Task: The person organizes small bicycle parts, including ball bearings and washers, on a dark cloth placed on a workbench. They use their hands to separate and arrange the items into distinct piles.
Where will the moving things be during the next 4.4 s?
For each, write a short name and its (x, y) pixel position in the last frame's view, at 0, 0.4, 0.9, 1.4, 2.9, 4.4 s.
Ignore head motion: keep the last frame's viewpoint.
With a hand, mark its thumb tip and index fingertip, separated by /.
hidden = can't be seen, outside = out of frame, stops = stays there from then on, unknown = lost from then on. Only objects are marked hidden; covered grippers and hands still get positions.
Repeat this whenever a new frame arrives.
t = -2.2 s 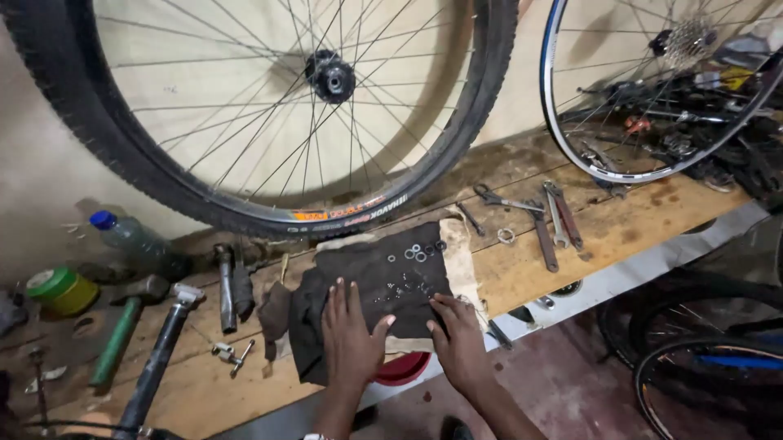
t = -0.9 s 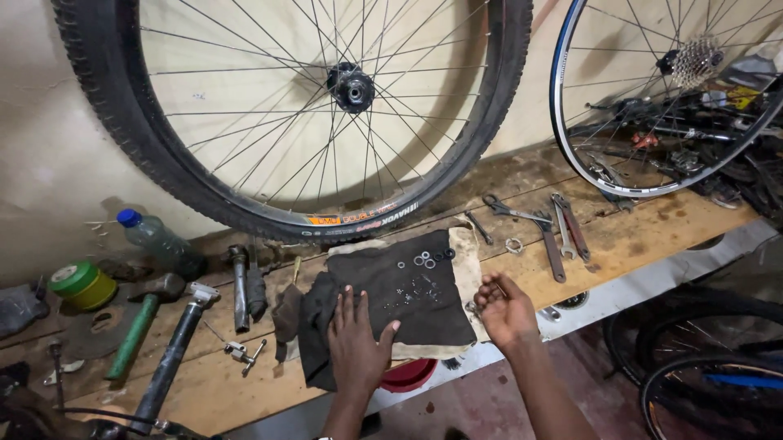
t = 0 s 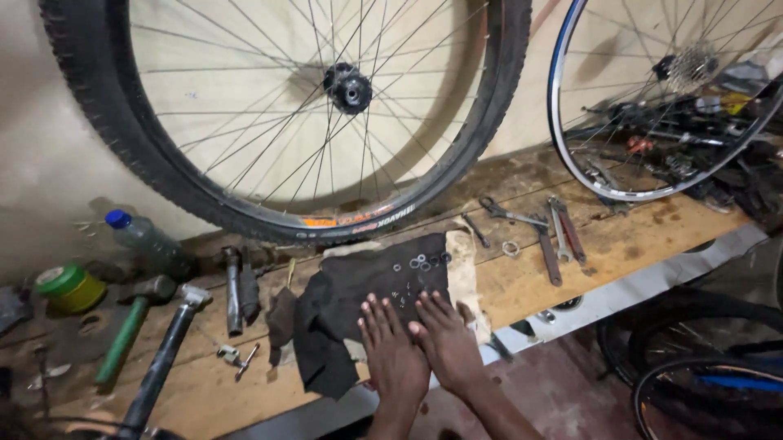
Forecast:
black wiping rag: (321, 342) (321, 342) (321, 342) (321, 342) (321, 344) (360, 331)
bunch of small ball bearings: (405, 299) (405, 294) (407, 295) hidden (405, 302) (429, 300)
left hand: (414, 326)/(384, 300) (425, 329)/(381, 293) (391, 328)/(362, 296) (408, 335)/(365, 293) (315, 304)/(286, 298) (360, 269)/(359, 274)
right hand: (413, 327)/(414, 305) (430, 319)/(426, 291) (432, 302)/(430, 277) (398, 325)/(389, 298) (421, 295)/(406, 286) (436, 275)/(425, 267)

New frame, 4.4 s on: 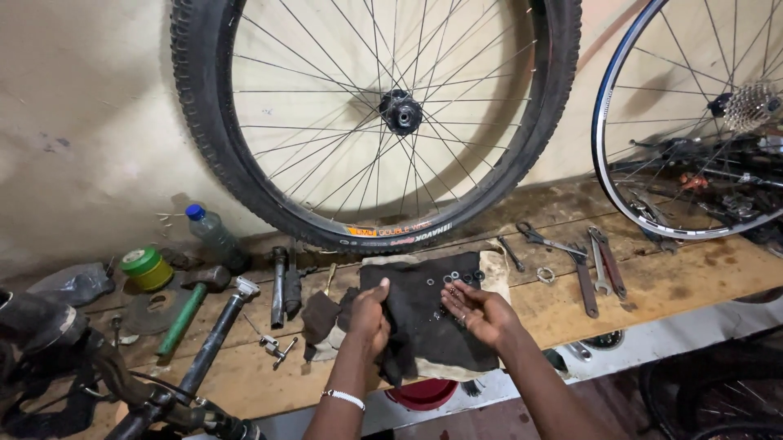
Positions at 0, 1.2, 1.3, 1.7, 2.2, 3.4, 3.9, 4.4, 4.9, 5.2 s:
black wiping rag: (389, 335) (405, 328) (404, 328) (403, 329) (404, 328) (386, 328) (389, 330) stops
bunch of small ball bearings: (458, 315) (416, 294) hidden hidden hidden (384, 304) (386, 313) (389, 316) hidden hidden
left hand: (393, 277)/(391, 283) (402, 281)/(400, 282) (399, 282)/(399, 283) (398, 283)/(399, 283) (397, 285)/(398, 285) (367, 289)/(363, 291) (369, 301)/(365, 303) stops
right hand: (466, 292)/(456, 283) (417, 287)/(409, 289) (418, 289)/(408, 289) (413, 295)/(411, 294) (414, 301)/(404, 285) (423, 333)/(432, 299) (460, 302)/(454, 289) (451, 337)/(433, 311) (453, 309)/(446, 294) (440, 311)/(439, 297)

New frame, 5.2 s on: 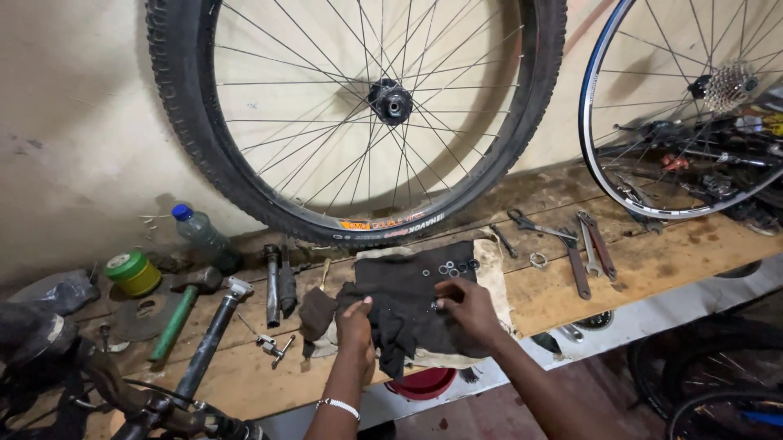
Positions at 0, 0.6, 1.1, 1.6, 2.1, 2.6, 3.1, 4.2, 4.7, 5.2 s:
black wiping rag: (388, 329) (386, 329) (388, 329) (401, 321) (413, 319) (416, 320) (417, 320) (404, 317) stops
bunch of small ball bearings: hidden hidden hidden (405, 297) (416, 286) (421, 293) (413, 290) (402, 296) (397, 301) (394, 296)
left hand: (368, 300)/(362, 301) (368, 299)/(366, 300) (370, 299)/(360, 300) (386, 280)/(383, 280) (398, 271)/(399, 267) (400, 275)/(404, 275) (399, 273)/(403, 274) (381, 282)/(384, 278) (372, 296)/(375, 289) (367, 290)/(373, 280)
right hand: (437, 303)/(435, 289) (444, 289)/(433, 285) (438, 300)/(430, 293) (453, 267)/(445, 260) (421, 284)/(406, 267) (423, 291)/(413, 265) (425, 279)/(416, 261) (456, 304)/(454, 299) (451, 306)/(452, 300) (453, 301)/(461, 301)

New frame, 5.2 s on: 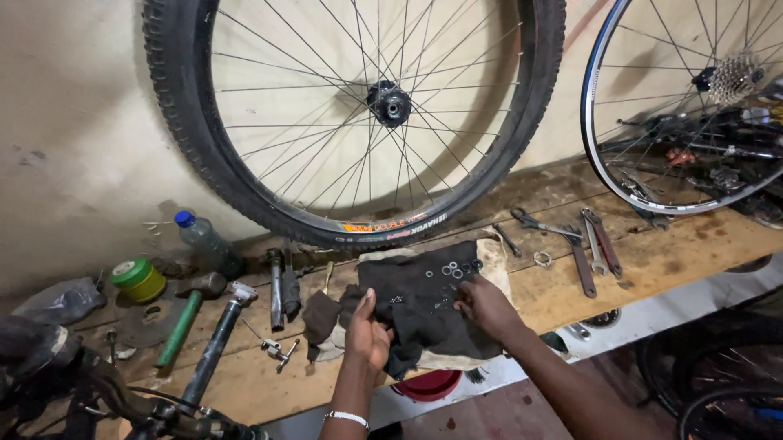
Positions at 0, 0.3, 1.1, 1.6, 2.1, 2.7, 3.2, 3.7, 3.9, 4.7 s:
bunch of small ball bearings: (396, 299) (392, 295) (392, 304) (394, 301) (397, 298) (404, 298) (415, 302) (409, 302) (405, 300) (393, 319)
left hand: (369, 294)/(376, 283) (369, 288)/(377, 278) (369, 296)/(371, 290) (374, 299)/(376, 294) (372, 286)/(375, 280) (383, 284)/(383, 279) (390, 290)/(392, 286) (388, 286)/(388, 278) (384, 282)/(382, 276) (378, 298)/(380, 296)
right hand: (456, 303)/(464, 303) (469, 302)/(465, 297) (464, 293)/(466, 293) (462, 300)/(466, 285) (471, 306)/(471, 299) (470, 287)/(475, 287) (426, 295)/(421, 288) (419, 281)/(412, 272) (419, 289)/(418, 289) (447, 300)/(447, 294)

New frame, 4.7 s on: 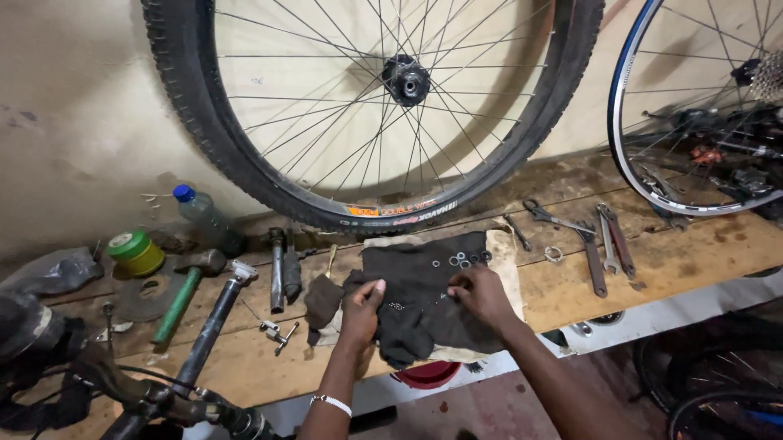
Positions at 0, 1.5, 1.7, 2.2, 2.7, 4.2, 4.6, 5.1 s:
bunch of small ball bearings: (395, 306) (394, 304) (395, 303) (399, 296) (400, 298) (401, 298) (408, 297) (407, 290)
left hand: (381, 284)/(383, 282) (375, 282)/(377, 282) (376, 281)/(378, 281) (377, 279)/(379, 277) (380, 276)/(383, 271) (382, 281)/(386, 280) (386, 280)/(389, 277) (391, 264)/(391, 258)
right hand: (452, 290)/(453, 283) (437, 310)/(433, 293) (439, 311)/(436, 282) (407, 284)/(401, 278) (402, 295)/(395, 278) (421, 288)/(423, 281) (415, 297)/(412, 287) (419, 283)/(423, 276)

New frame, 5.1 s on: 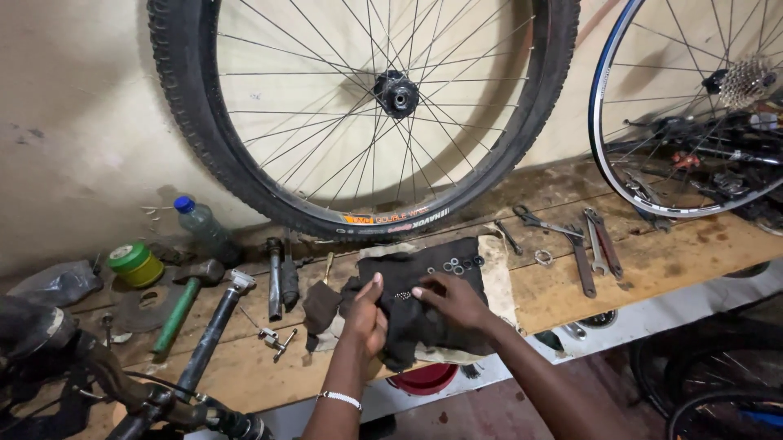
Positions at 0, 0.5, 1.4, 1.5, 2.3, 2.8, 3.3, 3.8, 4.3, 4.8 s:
black wiping rag: (405, 315) (413, 305) (413, 315) (416, 316) (410, 317) (413, 304) (415, 301) (414, 294) stops
bunch of small ball bearings: (403, 296) (411, 281) hidden hidden hidden hidden hidden hidden hidden hidden
left hand: (386, 271)/(387, 266) (391, 262)/(391, 263) (408, 270)/(409, 269) (415, 272)/(415, 271) (413, 287)/(412, 277) (428, 279)/(419, 274) (421, 270)/(407, 263) (418, 261)/(406, 255) (414, 256)/(406, 252) (420, 259)/(413, 255)
right hand: (414, 288)/(418, 281) (427, 267)/(433, 272) (415, 283)/(422, 278) (414, 279)/(425, 276) (448, 268)/(432, 277) (427, 287)/(425, 280) (422, 281)/(422, 277) (425, 266)/(423, 273) (420, 275)/(414, 269) (422, 274)/(424, 280)

